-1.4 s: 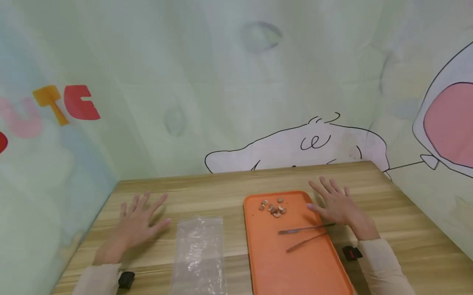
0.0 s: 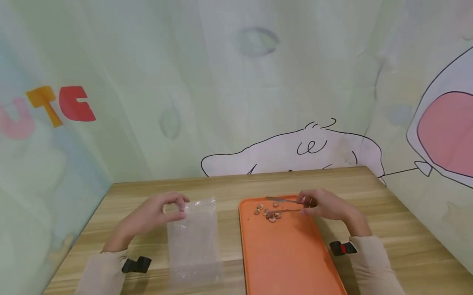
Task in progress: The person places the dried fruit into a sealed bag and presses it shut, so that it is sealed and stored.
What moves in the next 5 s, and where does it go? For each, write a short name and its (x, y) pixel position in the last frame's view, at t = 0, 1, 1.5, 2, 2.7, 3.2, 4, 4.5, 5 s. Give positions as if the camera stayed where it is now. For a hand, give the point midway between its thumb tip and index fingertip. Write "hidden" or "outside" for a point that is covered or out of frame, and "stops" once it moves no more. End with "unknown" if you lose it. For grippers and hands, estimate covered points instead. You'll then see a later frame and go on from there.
clear zip bag: (194, 242) (211, 206) (211, 207) (212, 207) (208, 202) stops
metal tongs: (293, 205) (281, 200) (278, 180) (248, 183) (276, 183) (278, 199) (274, 172) (249, 173) (258, 169)
cashew nut: (260, 207) (260, 207) (250, 183) (216, 189) (209, 222) stops
cashew nut: (257, 212) (257, 212) (257, 212) (257, 212) (257, 212) (257, 212) (248, 172) (222, 176) (198, 224)
left hand: (177, 213) (193, 208) (188, 210) (188, 208) (185, 200) (186, 193) stops
right hand: (289, 208) (280, 200) (276, 183) (249, 185) (273, 186) (277, 199) (272, 177) (252, 176) (259, 174)

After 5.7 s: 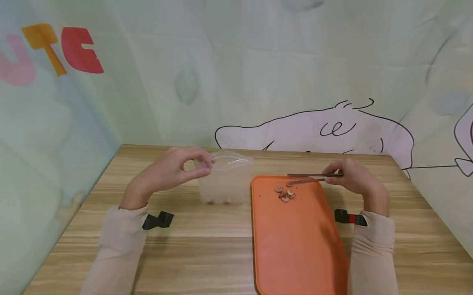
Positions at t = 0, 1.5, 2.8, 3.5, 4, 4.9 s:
metal tongs: (314, 177) (267, 158) (304, 178) (302, 177) (291, 146) (295, 150)
cashew nut: (290, 184) (233, 161) hidden hidden hidden hidden
cashew nut: (279, 189) (279, 189) (279, 189) (277, 179) (259, 142) hidden
right hand: (314, 179) (270, 161) (303, 178) (301, 176) (293, 150) (296, 153)

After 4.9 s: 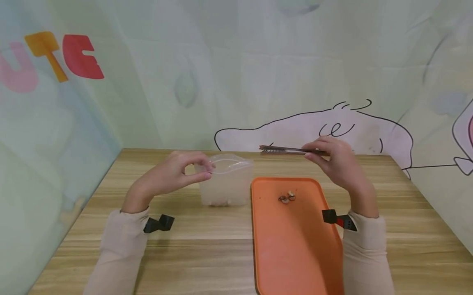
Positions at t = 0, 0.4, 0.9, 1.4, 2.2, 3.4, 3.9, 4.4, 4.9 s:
metal tongs: (293, 151) (311, 170) (305, 188) (304, 186) (278, 151) (307, 166) (316, 187) (311, 183) (311, 179)
cashew nut: (282, 197) (282, 197) (282, 197) (280, 193) (243, 154) hidden hidden hidden hidden
pale cashew nut: (290, 193) (290, 193) (290, 193) (290, 193) (290, 193) (290, 193) (290, 193) (288, 183) (281, 189)
cashew nut: (292, 197) (292, 197) (292, 197) (292, 197) (292, 197) (292, 197) (292, 197) (287, 187) (275, 196)
right hand: (294, 154) (309, 170) (306, 188) (305, 185) (283, 154) (306, 167) (316, 188) (310, 184) (311, 180)

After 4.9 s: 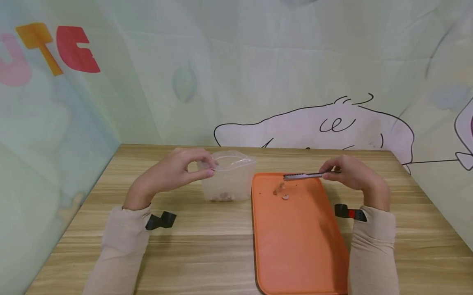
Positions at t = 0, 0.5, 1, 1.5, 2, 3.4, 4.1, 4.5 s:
metal tongs: (311, 175) (296, 180) (290, 175) (291, 147) (270, 152) (282, 187) (287, 147) (269, 151)
pale cashew nut: (282, 185) (272, 188) (265, 179) (260, 145) hidden hidden hidden hidden
cashew nut: (276, 192) (265, 202) (265, 202) (265, 202) (265, 202) (262, 199) (256, 146) (233, 156)
right hand: (311, 176) (298, 180) (291, 174) (294, 151) (274, 154) (285, 183) (290, 151) (274, 153)

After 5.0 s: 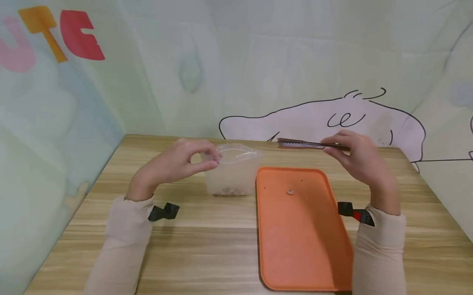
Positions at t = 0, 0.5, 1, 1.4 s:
metal tongs: (312, 144) (317, 179) (313, 176) (315, 149)
cashew nut: (290, 192) (290, 192) (289, 182) (283, 150)
right hand: (312, 149) (316, 180) (313, 177) (315, 153)

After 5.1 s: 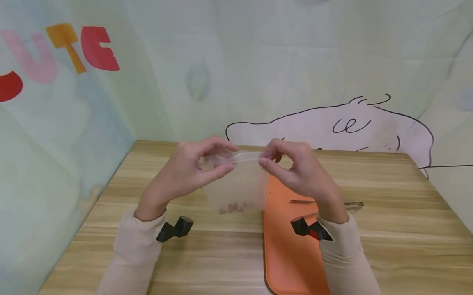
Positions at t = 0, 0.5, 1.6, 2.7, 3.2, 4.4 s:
clear zip bag: (236, 182) (234, 182) (233, 187) (237, 192) (241, 186) (243, 189)
left hand: (226, 160) (225, 161) (224, 171) (228, 171) (225, 169) (231, 171)
right hand: (253, 164) (250, 166) (233, 172) (239, 174) (251, 171) (246, 172)

